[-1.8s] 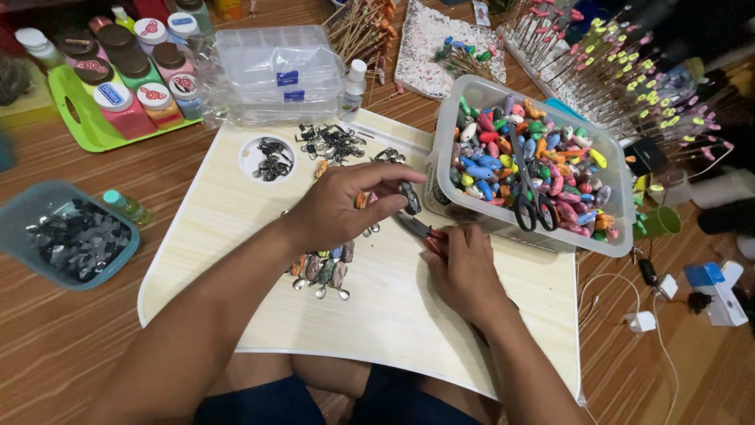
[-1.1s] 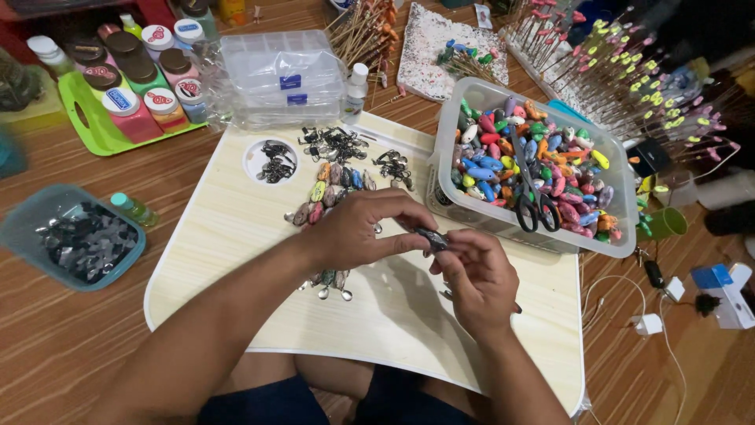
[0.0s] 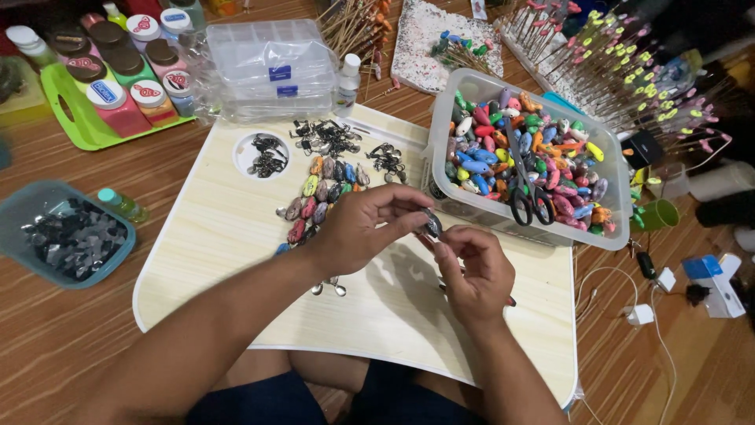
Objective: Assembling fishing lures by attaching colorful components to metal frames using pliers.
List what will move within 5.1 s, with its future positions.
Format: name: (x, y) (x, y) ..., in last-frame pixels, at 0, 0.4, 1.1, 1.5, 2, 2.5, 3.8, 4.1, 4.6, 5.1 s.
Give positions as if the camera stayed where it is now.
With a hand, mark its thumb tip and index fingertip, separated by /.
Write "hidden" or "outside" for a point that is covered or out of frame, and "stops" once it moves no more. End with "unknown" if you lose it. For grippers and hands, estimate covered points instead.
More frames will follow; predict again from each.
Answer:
dark patterned fishing lure: (432, 223) (436, 220) (436, 219) (430, 219) (437, 214) (438, 237) (438, 239) (437, 239) (438, 238) (432, 231)
left hand: (421, 221)/(428, 204) (427, 231)/(435, 201) (434, 238)/(442, 199) (430, 232)/(437, 201) (428, 225)/(436, 197) (430, 241)/(442, 224) (424, 229)/(441, 212) (425, 228)/(440, 213) (424, 227)/(441, 214) (421, 219)/(438, 208)
right hand: (442, 245)/(457, 234) (444, 239)/(446, 233) (443, 234)/(438, 229) (440, 227)/(439, 224) (452, 223)/(447, 222) (446, 253)/(453, 234) (430, 260)/(454, 251) (429, 259)/(454, 250) (430, 259)/(454, 248) (425, 259)/(448, 247)

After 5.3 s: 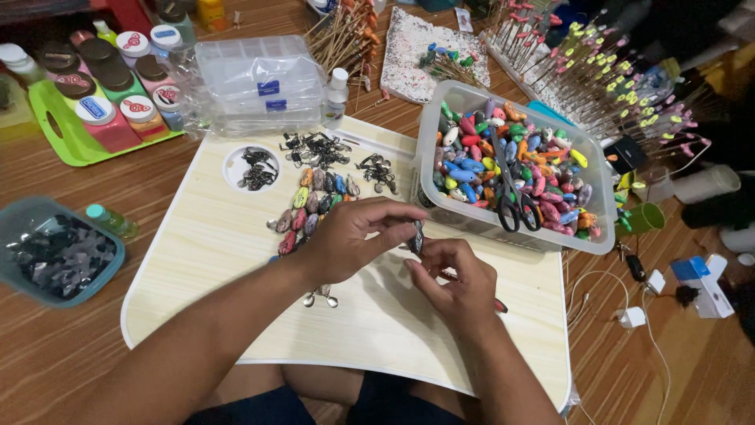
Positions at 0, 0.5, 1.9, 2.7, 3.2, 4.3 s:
dark patterned fishing lure: (416, 237) (409, 230) (413, 251) (424, 270) (384, 196) (402, 220)
red-handled needle-nose pliers: (429, 244) (427, 248) (438, 270) (444, 273) (428, 242) (426, 246)
left hand: (410, 231)/(422, 213) (412, 260)/(418, 209) (410, 281)/(420, 258) (414, 297)/(433, 279) (395, 211)/(402, 183) (405, 230)/(420, 206)
right hand: (408, 261)/(428, 250) (428, 272)/(434, 241) (431, 276)/(424, 270) (417, 283)/(446, 286) (428, 258)/(437, 238) (419, 266)/(429, 242)

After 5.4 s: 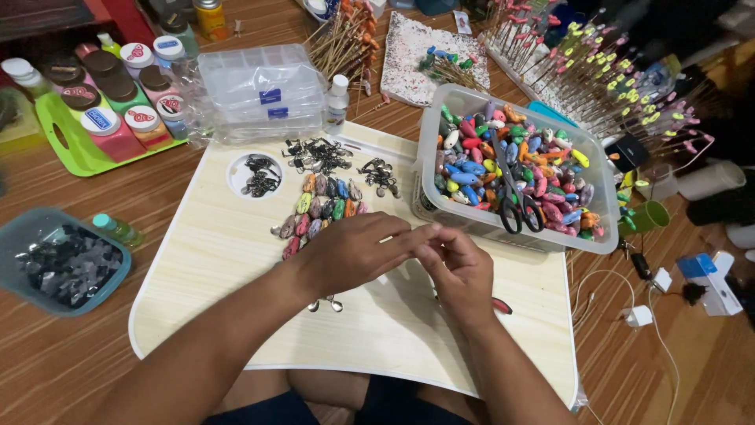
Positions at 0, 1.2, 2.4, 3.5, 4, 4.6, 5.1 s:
dark patterned fishing lure: hidden (421, 242) (422, 242) (411, 239) (409, 238) (400, 238) (399, 237)
left hand: (412, 254)/(425, 235) (407, 234)/(421, 217) (407, 232)/(425, 220) (401, 236)/(408, 223) (393, 229)/(402, 220) (383, 230)/(402, 218) (386, 231)/(403, 219)
right hand: (423, 250)/(425, 238) (419, 264)/(441, 254) (423, 260)/(442, 249) (414, 248)/(423, 236) (419, 254)/(430, 232) (412, 255)/(423, 248) (411, 255)/(421, 249)

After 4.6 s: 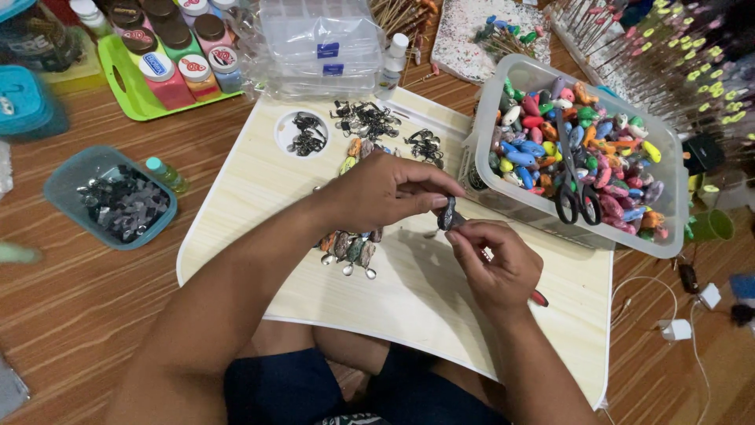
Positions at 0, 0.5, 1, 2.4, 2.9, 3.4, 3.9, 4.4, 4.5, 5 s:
dark patterned fishing lure: (447, 213) (446, 212) (444, 197) (467, 219) (464, 216) (454, 212) (443, 181) (459, 197) (460, 198) (460, 213)
red-handled needle-nose pliers: (461, 222) (461, 222) (468, 230) (519, 253) (520, 251) (512, 238) (497, 239) (467, 222) stops
left hand: (433, 201)/(454, 192) (436, 203)/(455, 193) (442, 227)/(455, 175) (464, 245)/(479, 219) (463, 241)/(477, 216) (457, 232)/(465, 215) (453, 200)/(461, 171) (449, 196)/(472, 172) (451, 198)/(470, 175) (453, 219)/(459, 197)
right hand: (455, 233)/(468, 226) (453, 233)/(466, 228) (485, 261)/(494, 233) (528, 268)/(526, 247) (529, 266)/(530, 250) (524, 236)/(531, 226) (498, 258)/(507, 237) (466, 245)/(478, 224) (463, 243)/(477, 221) (464, 240)/(474, 212)

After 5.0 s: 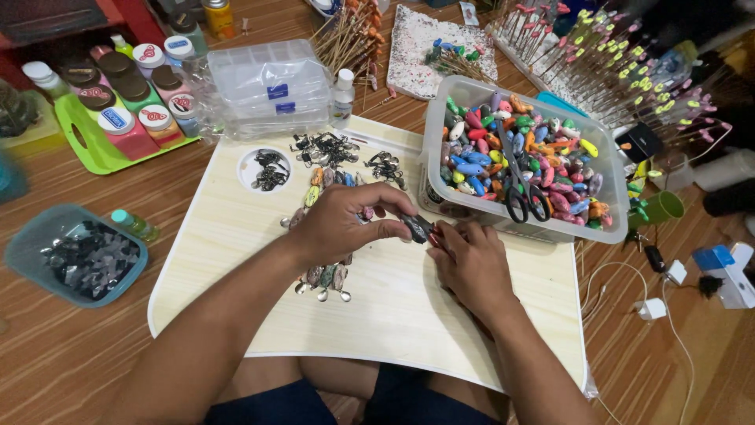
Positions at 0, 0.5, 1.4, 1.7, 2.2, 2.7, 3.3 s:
dark patterned fishing lure: (414, 228) (423, 233) (430, 233) stops
left hand: (408, 235)/(412, 213) (415, 240)/(416, 221) (419, 240)/(425, 220) (420, 245)/(423, 228) (419, 242)/(423, 229) (420, 243)/(422, 230) (420, 241)/(423, 224)

